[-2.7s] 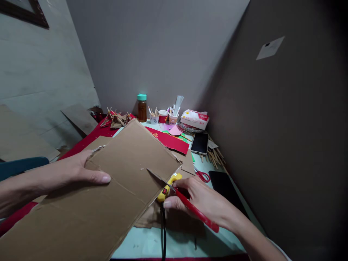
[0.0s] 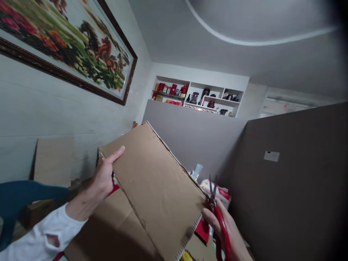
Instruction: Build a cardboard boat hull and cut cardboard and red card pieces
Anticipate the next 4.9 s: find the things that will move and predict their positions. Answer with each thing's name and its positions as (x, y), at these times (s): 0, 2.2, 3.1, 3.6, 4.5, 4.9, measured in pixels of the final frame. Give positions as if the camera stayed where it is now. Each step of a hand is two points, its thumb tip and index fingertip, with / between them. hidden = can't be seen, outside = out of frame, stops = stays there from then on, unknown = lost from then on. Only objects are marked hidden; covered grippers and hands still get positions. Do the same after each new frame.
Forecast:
red-handled scissors: (216, 212) (171, 251) outside (157, 260) outside (149, 254)
long brown cardboard sheet: (155, 187) (163, 174) (176, 192) (169, 192) (170, 191) (165, 188)
left hand: (128, 149)/(127, 146) (144, 169)/(139, 169) (154, 188)/(150, 183) (142, 186)/(141, 182) (143, 187)/(141, 180) (141, 185)/(139, 180)
right hand: (205, 203)/(203, 201) (155, 248)/(157, 244) (156, 254)/outside outside (143, 255)/outside (142, 242)/(146, 260)

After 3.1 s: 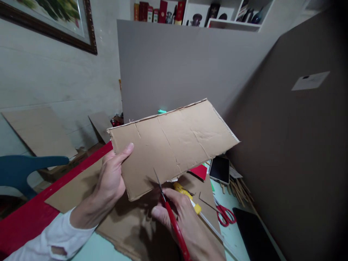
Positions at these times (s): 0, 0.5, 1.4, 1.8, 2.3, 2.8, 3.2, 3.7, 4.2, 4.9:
red-handled scissors: (168, 208) (153, 208) (152, 213) (146, 202) (147, 197) (146, 198) (146, 195) (144, 195) (146, 192) (142, 202)
long brown cardboard sheet: (170, 145) (160, 146) (162, 145) (155, 142) (154, 142) (159, 147) (154, 147) (157, 150) (151, 150) (153, 155)
left hand: (139, 144)/(135, 139) (121, 145)/(122, 140) (123, 145)/(122, 138) (121, 143)/(120, 138) (128, 149)/(127, 143) (130, 153)/(131, 146) (129, 152)/(129, 148) (131, 156)/(131, 151) (129, 155)/(128, 152) (131, 156)/(131, 154)
right hand: (150, 206)/(157, 207) (133, 216)/(144, 214) (138, 206)/(145, 212) (138, 194)/(144, 207) (134, 193)/(141, 205) (135, 189)/(141, 204) (131, 188)/(141, 203) (132, 185)/(143, 202) (127, 189)/(136, 197) (130, 201)/(142, 196)

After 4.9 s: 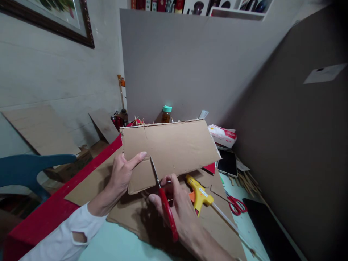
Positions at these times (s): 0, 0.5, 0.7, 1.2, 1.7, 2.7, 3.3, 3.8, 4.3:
red-handled scissors: (163, 196) (165, 192) (165, 193) (163, 191) (165, 188) (160, 187) (159, 186) (158, 184) (156, 181)
long brown cardboard sheet: (169, 151) (171, 153) (170, 154) (169, 156) (171, 152) (164, 154) (167, 157) stops
left hand: (148, 152)/(145, 150) (150, 156)/(148, 153) (151, 157)/(149, 154) (151, 157)/(149, 157) (153, 158)/(150, 155) (141, 146)/(137, 143) (145, 150)/(140, 148) stops
right hand: (150, 195)/(161, 190) (151, 183)/(162, 186) (150, 185)/(161, 188) (150, 183)/(159, 186) (150, 181)/(161, 183) (145, 181)/(156, 184) (146, 178)/(154, 183) (145, 177)/(154, 182) (146, 174)/(150, 179)

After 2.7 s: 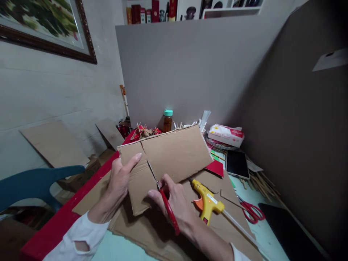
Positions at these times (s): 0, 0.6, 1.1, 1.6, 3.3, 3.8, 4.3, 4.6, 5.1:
red-handled scissors: (163, 196) (162, 195) (161, 193) (160, 189) hidden (268, 177) (264, 176) (273, 172) (233, 200)
long brown cardboard sheet: (166, 160) (169, 163) (168, 164) (169, 164) (197, 161) (194, 157) (167, 172) (154, 192) (166, 204)
small rectangular cardboard piece: hidden hidden hidden (141, 181) hidden (263, 165) (254, 166) (245, 176) (245, 176)
left hand: (142, 154)/(138, 151) (146, 158)/(142, 156) (146, 158)/(142, 156) (147, 160)/(144, 156) (183, 155)/(181, 155) (178, 144)/(177, 145) (161, 142)/(158, 144) (158, 148)/(154, 156) (165, 155)/(162, 164)
right hand: (148, 191)/(159, 192) (149, 187)/(158, 191) (147, 186)/(157, 190) (149, 182)/(154, 187) unknown

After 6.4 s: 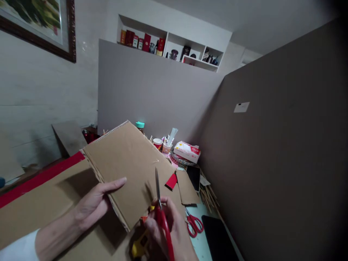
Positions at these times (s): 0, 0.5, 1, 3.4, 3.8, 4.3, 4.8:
red-handled scissors: (161, 212) (190, 199) (192, 202) (178, 218) (176, 215) stops
long brown cardboard sheet: (129, 167) (122, 174) (129, 189) (116, 170) (117, 173) (118, 177) (117, 179)
left hand: (128, 181)/(129, 173) (114, 186)/(119, 170) (126, 200)/(127, 178) (107, 186)/(111, 173) (108, 187)/(111, 175) (115, 189)/(116, 173) (115, 193)/(115, 176)
right hand: (146, 216)/(153, 207) (171, 198)/(178, 189) (173, 200)/(183, 184) (159, 220)/(160, 214) (160, 216)/(164, 224) (156, 211)/(163, 222) (161, 210)/(176, 228)

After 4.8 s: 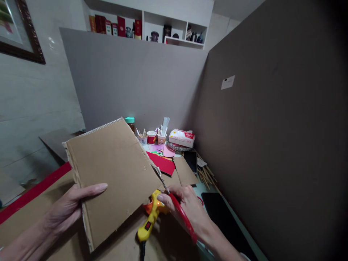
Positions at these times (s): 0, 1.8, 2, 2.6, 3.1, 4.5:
red-handled scissors: (173, 199) (174, 200) (173, 199) (174, 198) (173, 197) (191, 177)
long brown cardboard sheet: (111, 178) (118, 185) (116, 184) (118, 186) (117, 187) (111, 178)
left hand: (110, 191)/(110, 175) (116, 195)/(112, 177) (114, 198)/(110, 178) (114, 199)/(110, 179) (115, 200)/(112, 180) (106, 187)/(110, 180)
right hand: (158, 197)/(175, 210) (156, 199)/(171, 207) (155, 198)/(172, 205) (155, 198)/(166, 204) (155, 194)/(171, 209) (179, 171)/(179, 165)

